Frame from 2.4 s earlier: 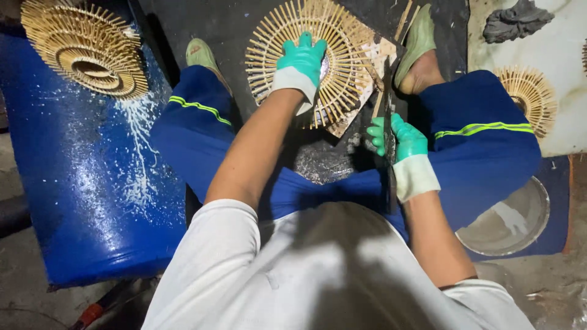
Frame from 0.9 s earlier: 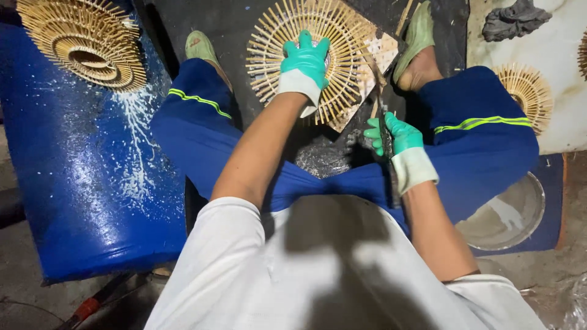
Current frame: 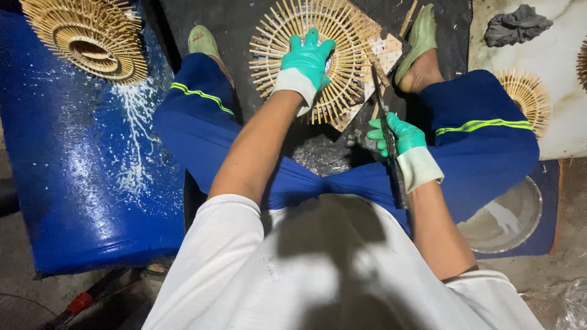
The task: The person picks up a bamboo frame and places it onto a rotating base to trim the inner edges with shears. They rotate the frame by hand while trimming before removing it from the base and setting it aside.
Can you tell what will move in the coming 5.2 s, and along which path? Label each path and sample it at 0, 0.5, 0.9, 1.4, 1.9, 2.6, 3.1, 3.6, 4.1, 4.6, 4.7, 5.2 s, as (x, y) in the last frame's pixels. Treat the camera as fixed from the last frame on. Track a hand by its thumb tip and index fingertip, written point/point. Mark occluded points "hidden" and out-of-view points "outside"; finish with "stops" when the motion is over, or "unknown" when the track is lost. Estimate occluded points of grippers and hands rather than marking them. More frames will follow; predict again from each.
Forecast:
long dark knife: (388, 136) (388, 133) (390, 135) (391, 129) (390, 127) (389, 123) (391, 134) (388, 140) (389, 132) stops
left hand: (325, 83)/(334, 46) (321, 85)/(327, 40) (322, 77)/(330, 42) (318, 83)/(331, 45) (314, 86)/(330, 46) (307, 82)/(330, 43) (321, 83)/(321, 34) (321, 82)/(317, 34) (325, 84)/(328, 41) (319, 88)/(318, 34) (318, 89)/(319, 35) (325, 84)/(327, 39)
right hand: (392, 115)/(374, 124) (392, 113)/(374, 124) (392, 112)/(376, 124) (393, 108)/(375, 120) (393, 107)/(376, 118) (392, 101)/(376, 114) (394, 112)/(377, 125) (389, 115)/(371, 126) (393, 110)/(374, 120) stops

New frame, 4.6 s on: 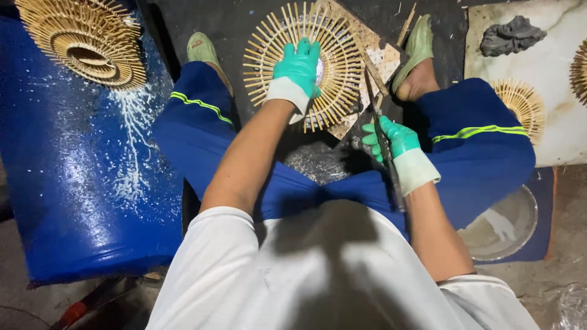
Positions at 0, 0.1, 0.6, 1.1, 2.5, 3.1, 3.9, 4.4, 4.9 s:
left hand: (316, 96)/(316, 44) (314, 97)/(316, 45) (321, 92)/(324, 49) (316, 93)/(322, 46) (325, 91)/(331, 50) (325, 90)/(327, 46) (324, 89)/(327, 42) (324, 88)/(325, 42) (322, 88)/(316, 37)

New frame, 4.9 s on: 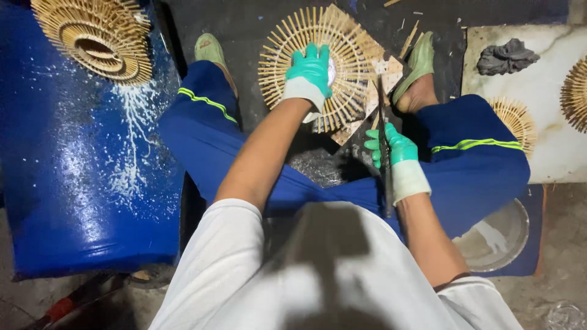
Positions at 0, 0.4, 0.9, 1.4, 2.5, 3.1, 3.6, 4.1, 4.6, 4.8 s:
long dark knife: (383, 145) (388, 141) (394, 140) (388, 139) (395, 138) (394, 140) (389, 141) (390, 144) (386, 140) (383, 140)
left hand: (328, 93)/(325, 44) (330, 94)/(323, 45) (324, 96)/(326, 48) (327, 94)/(331, 50) (324, 96)/(325, 48) (323, 92)/(328, 51) (319, 95)/(328, 52) (320, 96)/(321, 53) (332, 88)/(308, 55) (334, 86)/(305, 57)
right hand: (389, 125)/(370, 135) (391, 121)/(373, 133) (398, 117)/(379, 128) (394, 116)/(376, 128) (399, 118)/(380, 131) (398, 118)/(378, 130) (394, 118)/(376, 131) (395, 117)/(377, 129) (391, 118)/(370, 130) (387, 117)/(368, 129)

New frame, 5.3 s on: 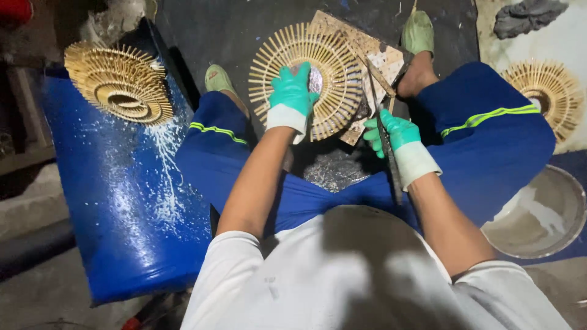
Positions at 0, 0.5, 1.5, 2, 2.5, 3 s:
long dark knife: (383, 134) (387, 129) (391, 131) (395, 132) (395, 133) (397, 42)
left hand: (317, 98)/(306, 63) (311, 105)/(313, 66) (317, 107)/(328, 84) (308, 125)/(317, 99) (305, 121)/(303, 99) (274, 106)/(272, 102)
right hand: (384, 110)/(368, 124) (388, 107)/(372, 121) (392, 109)/(376, 124) (396, 108)/(379, 124) (393, 108)/(377, 125) (368, 76)/(365, 75)

